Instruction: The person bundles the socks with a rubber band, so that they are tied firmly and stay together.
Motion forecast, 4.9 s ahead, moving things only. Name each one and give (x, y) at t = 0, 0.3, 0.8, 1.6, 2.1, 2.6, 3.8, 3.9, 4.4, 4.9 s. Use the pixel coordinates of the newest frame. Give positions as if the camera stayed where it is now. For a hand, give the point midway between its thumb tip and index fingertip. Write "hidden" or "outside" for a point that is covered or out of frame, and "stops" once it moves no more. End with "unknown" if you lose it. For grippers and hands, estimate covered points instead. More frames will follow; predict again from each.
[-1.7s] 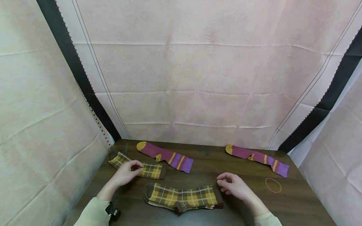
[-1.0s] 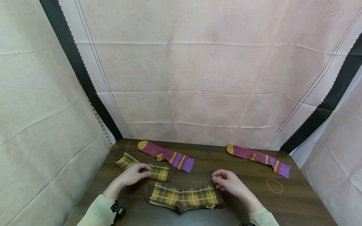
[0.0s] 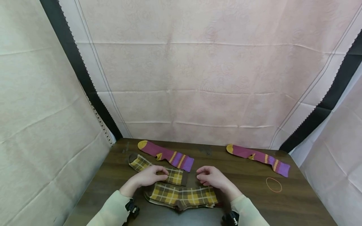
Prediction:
yellow and brown plaid sock: (157, 173) (159, 172) (164, 174) stops
left hand: (167, 176) (171, 177) (176, 179) (176, 177) (172, 173) (157, 162) (137, 159) stops

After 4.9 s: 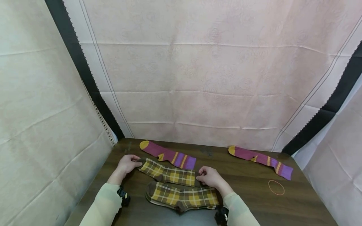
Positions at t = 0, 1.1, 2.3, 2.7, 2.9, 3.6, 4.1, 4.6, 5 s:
yellow and brown plaid sock: (167, 175) (171, 173) (181, 177) (186, 184) (187, 190) (185, 196) (185, 196) (184, 196) (184, 193)
stack of plaid and brown socks: (184, 199) (184, 199) (184, 199) (184, 199) (184, 199) (184, 199) (184, 199) (185, 206) (185, 204)
left hand: (139, 161) (141, 161) (149, 163) (153, 171) (155, 177) (152, 185) (150, 186) (152, 188) (153, 184)
right hand: (197, 177) (200, 169) (216, 173) (222, 179) (225, 183) (219, 190) (218, 190) (218, 193) (217, 189)

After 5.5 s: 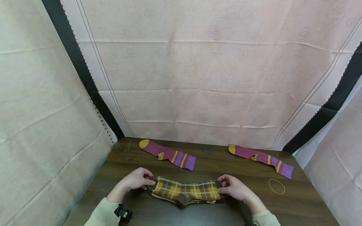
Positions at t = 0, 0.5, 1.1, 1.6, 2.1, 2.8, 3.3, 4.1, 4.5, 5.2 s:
maroon and purple striped sock: (169, 154) (169, 154) (169, 154) (169, 154) (168, 154) (168, 156) (177, 161) (186, 164) stops
left hand: (153, 181) (153, 181) (151, 171) (149, 168) (149, 168) (151, 169) (153, 169) (152, 160) (153, 156) (154, 158)
right hand: (216, 186) (217, 186) (210, 170) (186, 163) (181, 165) (184, 168) (195, 169) (207, 169) (212, 164) (212, 165)

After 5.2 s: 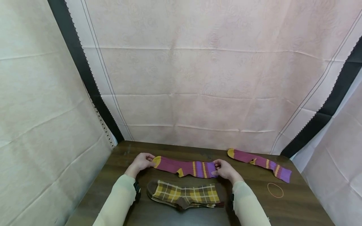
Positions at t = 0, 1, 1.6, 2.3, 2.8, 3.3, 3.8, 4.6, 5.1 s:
maroon and purple striped sock: (186, 168) (185, 168) (185, 168) (185, 168) (185, 167) (185, 165) (186, 167) (188, 178) (188, 187)
left hand: (154, 162) (154, 162) (153, 162) (154, 162) (154, 160) (153, 158) (153, 157) (154, 165) (153, 172)
right hand: (211, 168) (211, 168) (211, 170) (211, 169) (212, 167) (214, 164) (216, 166) (222, 174) (222, 180)

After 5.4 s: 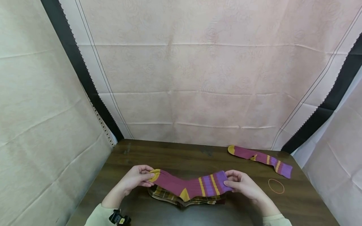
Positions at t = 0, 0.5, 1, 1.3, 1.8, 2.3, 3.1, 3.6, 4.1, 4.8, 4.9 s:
left hand: (154, 173) (152, 175) (152, 179) (152, 181) (151, 182) (150, 183) (149, 184) (149, 183) (147, 179) (150, 170) (149, 169)
right hand: (222, 179) (221, 182) (220, 184) (220, 185) (220, 187) (220, 187) (221, 187) (221, 187) (222, 186) (234, 153) (233, 153)

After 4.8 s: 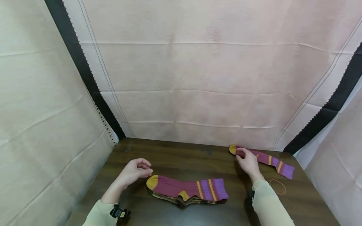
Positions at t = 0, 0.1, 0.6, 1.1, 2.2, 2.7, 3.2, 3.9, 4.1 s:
maroon and purple striped sock: (262, 158) (262, 158) (262, 160) (254, 164) (226, 165) (221, 166) stops
left hand: (150, 168) (149, 168) (149, 168) (152, 167) (177, 165) (184, 165) (187, 165) stops
right hand: (235, 153) (234, 153) (232, 158) (228, 161) (204, 163) (201, 163) (202, 163) (202, 162) (208, 157)

